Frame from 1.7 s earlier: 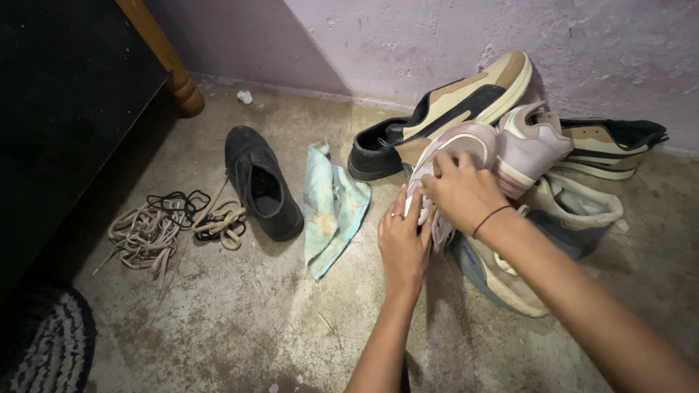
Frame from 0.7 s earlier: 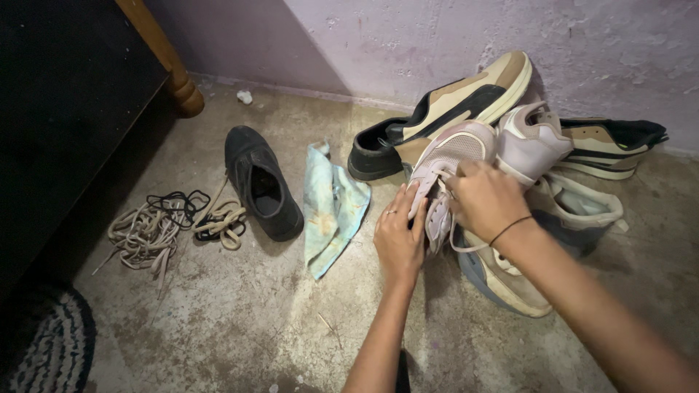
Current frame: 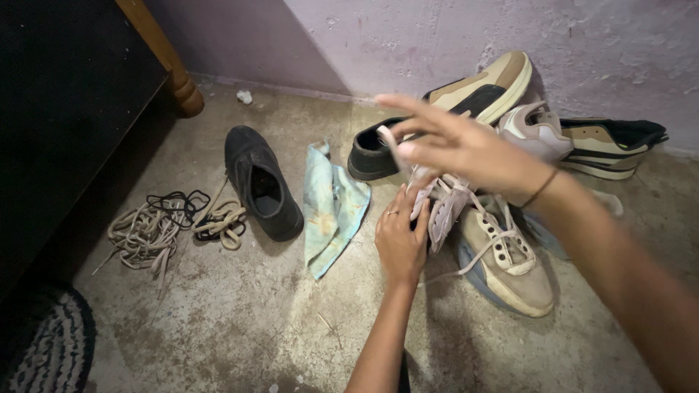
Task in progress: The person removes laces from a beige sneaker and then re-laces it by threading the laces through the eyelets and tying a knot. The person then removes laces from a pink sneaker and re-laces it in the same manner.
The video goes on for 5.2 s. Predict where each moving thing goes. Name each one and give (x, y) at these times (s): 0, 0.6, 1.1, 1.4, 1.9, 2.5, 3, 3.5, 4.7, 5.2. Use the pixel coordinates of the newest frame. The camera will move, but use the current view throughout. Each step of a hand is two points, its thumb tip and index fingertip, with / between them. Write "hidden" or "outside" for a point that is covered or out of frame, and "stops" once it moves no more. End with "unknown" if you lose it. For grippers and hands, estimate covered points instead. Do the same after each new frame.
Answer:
pink sneaker: (440, 191) (443, 175) (444, 175) (442, 175) (442, 175) (412, 162) (381, 157) (375, 156) stops
pale pink shoelace: (450, 188) (432, 187) (436, 187) (434, 185) (431, 184) (406, 170) (404, 158) (367, 159) (406, 161) (429, 233)
left hand: (426, 204)/(416, 183) (427, 204)/(414, 188) (423, 204)/(412, 187) (420, 202)/(413, 187) (418, 203)/(411, 186) (403, 195)/(389, 181) (366, 182)/(355, 176) (367, 186)/(349, 167) (374, 185)/(350, 166) (378, 193)/(354, 167)
right hand: (412, 150)/(394, 110) (443, 195)/(452, 189) (453, 185)/(454, 184) (448, 183)/(446, 195) (435, 207)/(446, 201) (418, 187)/(419, 176) (405, 153)/(398, 153) (378, 156)/(375, 157) (425, 119)/(420, 116) (376, 144)/(381, 139)

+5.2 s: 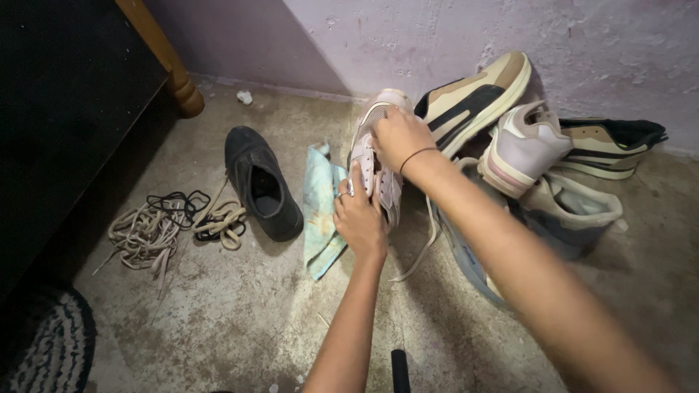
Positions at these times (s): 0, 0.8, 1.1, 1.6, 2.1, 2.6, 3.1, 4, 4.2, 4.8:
pale pink shoelace: (428, 231) (406, 162) (423, 224) (377, 156) (393, 153) (395, 153) (382, 180) (382, 183) (388, 170) (395, 164)
right hand: (375, 143)/(381, 138) (406, 129)/(395, 142) (358, 140)/(377, 139) (367, 154)/(388, 152) (413, 108)/(420, 126) (435, 109)/(452, 72) (382, 156)/(389, 155) (383, 152)/(383, 141) (398, 124)/(400, 119) (413, 124)/(429, 113)

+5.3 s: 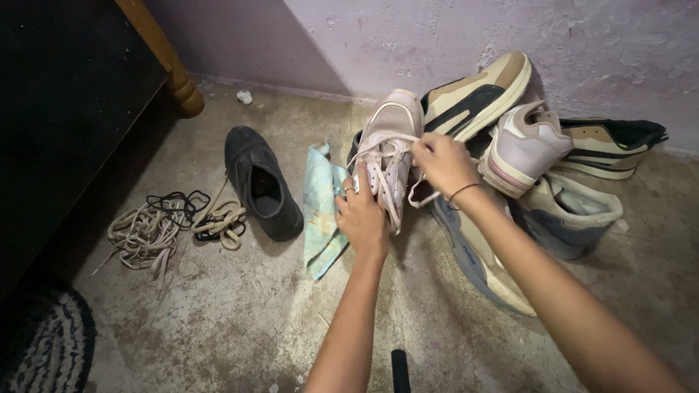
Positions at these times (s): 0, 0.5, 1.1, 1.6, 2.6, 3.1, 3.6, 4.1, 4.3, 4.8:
pale pink shoelace: (402, 158) (407, 154) (394, 158) (439, 129) (432, 158) (417, 197) (389, 147) (312, 134) (213, 145) (162, 232)
left hand: (378, 195)/(359, 165) (374, 195)/(360, 162) (374, 197)/(361, 161) (380, 198)/(362, 164) (376, 197)/(363, 159) (370, 197)/(361, 161) (376, 163)/(372, 147) (296, 123)/(322, 154) (188, 138)/(219, 137) (192, 206)/(138, 195)
right hand: (415, 144)/(414, 158) (417, 152)/(441, 119) (401, 158)/(411, 161) (476, 101)/(464, 106) (420, 118)/(423, 129) (446, 106)/(438, 127) (411, 98)/(407, 115) (317, 145)/(320, 128) (327, 171)/(330, 155) (369, 200)/(372, 185)

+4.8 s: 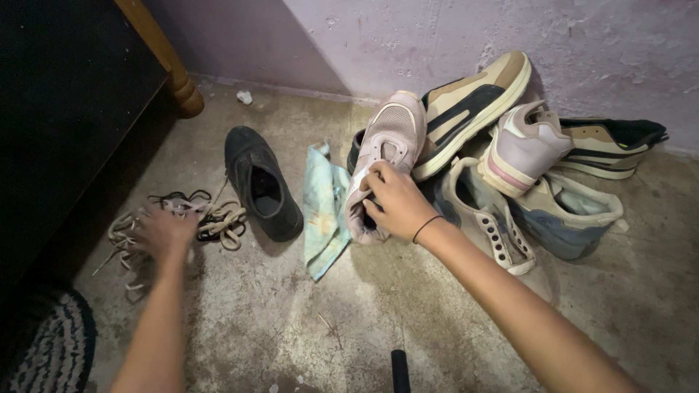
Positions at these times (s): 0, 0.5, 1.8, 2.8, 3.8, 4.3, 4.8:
pink sneaker: (386, 160) (386, 161) (376, 248) (377, 209) stops
light blue-green cloth: (324, 210) (325, 191) (347, 185) (418, 155) (424, 171) (412, 195) (409, 183)
left hand: (189, 209)/(135, 199) (342, 216)/(327, 184) (373, 210)/(360, 179) (393, 189)/(365, 180) (386, 179)/(363, 167) stops
right hand: (366, 201)/(368, 186) (381, 218)/(358, 189) (366, 225)/(354, 167) (418, 165)/(433, 148) (422, 183)/(427, 157) (410, 218)/(387, 184) (401, 197)/(408, 168)

